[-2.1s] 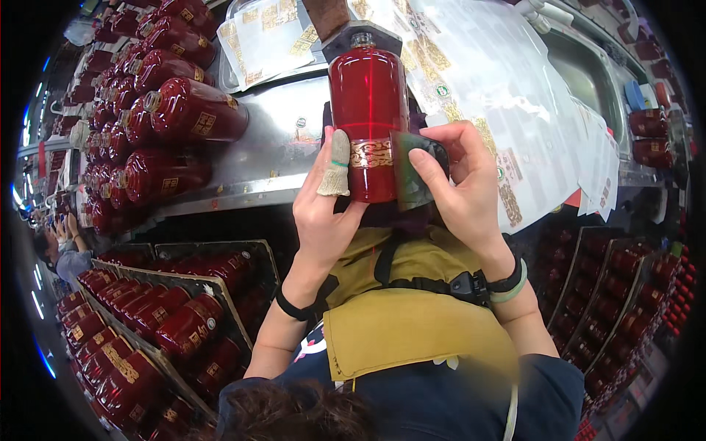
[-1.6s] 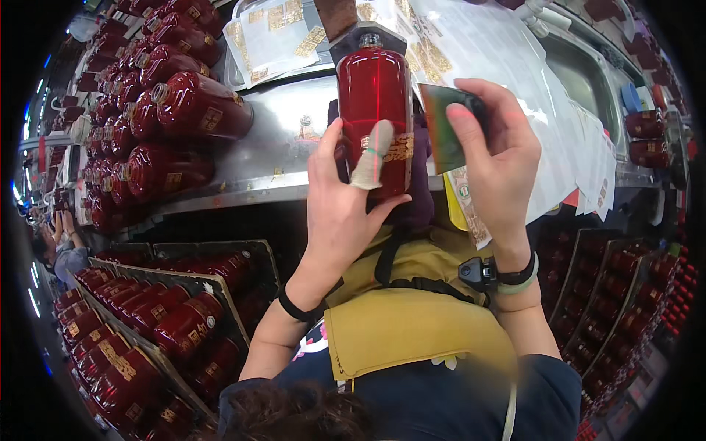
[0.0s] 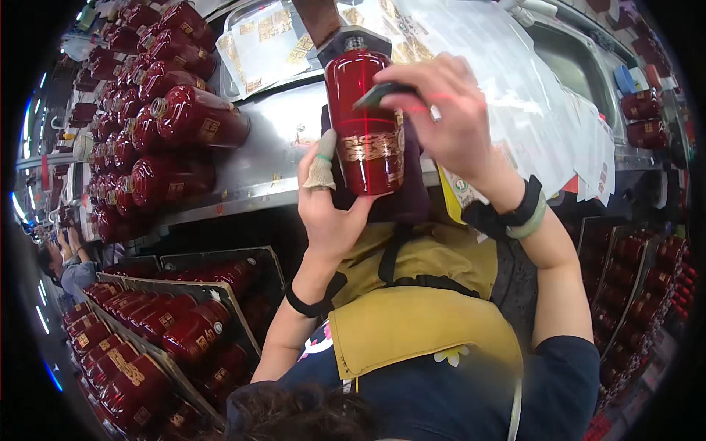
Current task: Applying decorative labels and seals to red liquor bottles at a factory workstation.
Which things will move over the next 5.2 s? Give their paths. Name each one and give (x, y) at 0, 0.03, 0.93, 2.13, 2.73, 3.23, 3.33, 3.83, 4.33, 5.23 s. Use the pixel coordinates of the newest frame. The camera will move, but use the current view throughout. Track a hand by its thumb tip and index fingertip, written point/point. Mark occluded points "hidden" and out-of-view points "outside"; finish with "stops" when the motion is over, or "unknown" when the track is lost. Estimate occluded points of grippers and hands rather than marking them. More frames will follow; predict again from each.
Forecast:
dark green squeegee card: (381, 96) (386, 88) (395, 161) (391, 170) (362, 107) (355, 166) (353, 177) (376, 139) (399, 103) (402, 112)
left hand: (373, 182)/(332, 134) (371, 183)/(330, 134) (376, 187)/(339, 139) (368, 184)/(334, 145) (389, 181)/(325, 134) (372, 183)/(333, 133) (368, 180)/(330, 129) (377, 181)/(334, 131) (374, 180)/(331, 129) (359, 183)/(329, 136)
right hand: (378, 136)/(374, 130) (387, 123)/(381, 117) (409, 168)/(405, 158) (403, 208)/(389, 201) (385, 123)/(378, 107) (383, 172)/(372, 164) (384, 153)/(373, 144) (391, 154)/(382, 149) (406, 130)/(396, 118) (405, 135)/(404, 127)

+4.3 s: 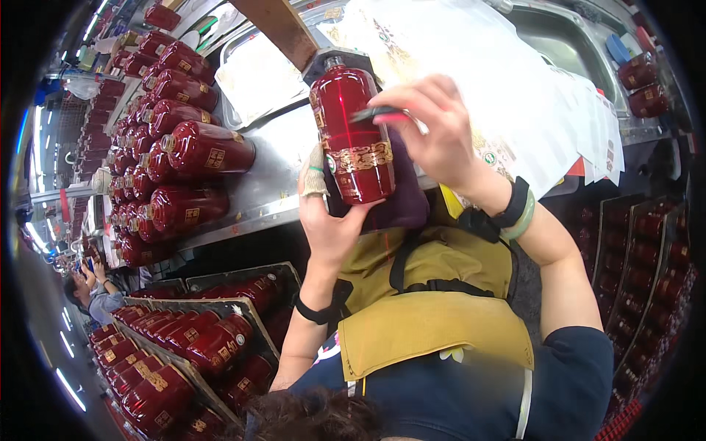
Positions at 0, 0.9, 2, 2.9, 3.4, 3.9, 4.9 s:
dark green squeegee card: (375, 114) (381, 122) (336, 134) (417, 138) (404, 151) (447, 120) (370, 125)
left hand: (371, 190)/(322, 147) (359, 194)/(324, 154) (383, 190)/(313, 143) (376, 190)/(322, 143) (376, 189)/(323, 143) (386, 207)/(315, 128) (379, 184)/(315, 128)
right hand: (386, 138)/(374, 129) (389, 143)/(384, 136) (356, 133)/(350, 119) (409, 128)/(428, 117) (399, 131)/(415, 120) (453, 106)/(461, 93) (394, 140)/(367, 124)

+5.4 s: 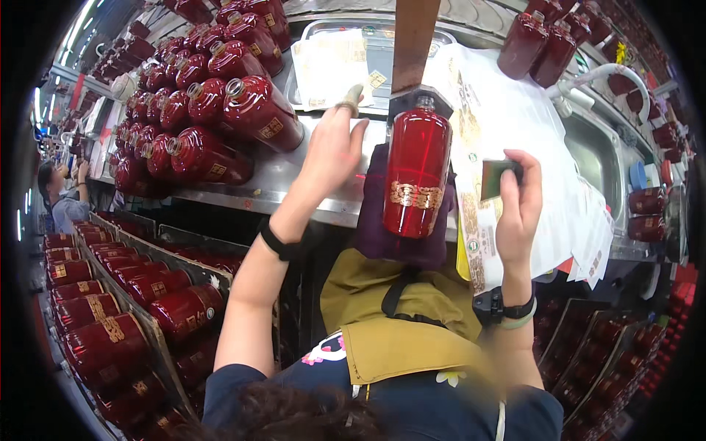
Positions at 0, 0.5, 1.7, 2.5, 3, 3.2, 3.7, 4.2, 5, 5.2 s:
dark green squeegee card: (499, 179) (498, 204) (407, 241) (424, 253) (425, 254) (425, 254) (433, 257) (483, 178) (463, 165) (463, 165)
square gold character decal: (376, 79) (375, 81) (366, 99) (360, 103) (360, 103) (362, 103) (379, 107) (413, 162) (419, 158) (418, 157)
left hand: (363, 125)/(354, 90) (379, 108)/(372, 98) (350, 111)/(352, 95) (334, 108)/(355, 79) (331, 109)/(358, 88) (329, 112)/(356, 97) (359, 118)/(366, 80) (391, 148)/(385, 117) (412, 150)/(393, 121) (410, 149)/(393, 121)
right hand: (504, 173)/(504, 154) (461, 202)/(484, 177) (395, 240)/(386, 220) (421, 243)/(405, 221) (421, 242)/(405, 223) (421, 243)/(404, 222) (418, 239)/(420, 224) (454, 167)/(463, 143) (425, 154)/(444, 127) (424, 153)/(444, 127)

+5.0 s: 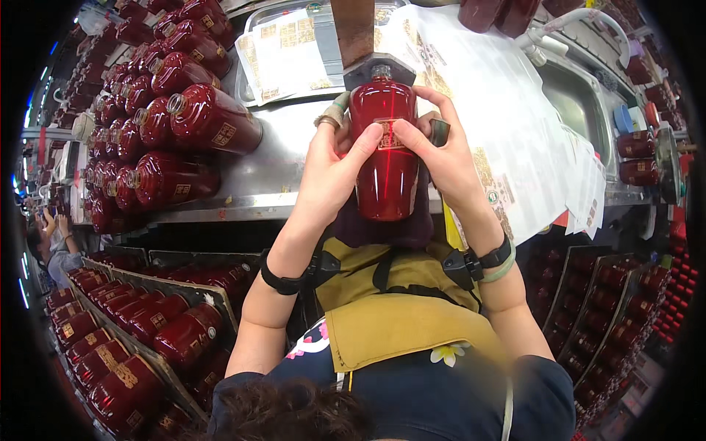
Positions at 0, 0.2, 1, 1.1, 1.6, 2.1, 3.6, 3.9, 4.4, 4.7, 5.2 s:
dark green squeegee card: (438, 132) (438, 132) (441, 134) (441, 135) (440, 135) hidden (414, 182) (414, 183) (440, 133) stops
left hand: (377, 126)/(353, 97) (375, 125)/(354, 97) (351, 113)/(354, 104) (342, 110)/(356, 104) (376, 121)/(356, 97) (375, 118)/(359, 98) (380, 128)/(353, 95) unknown

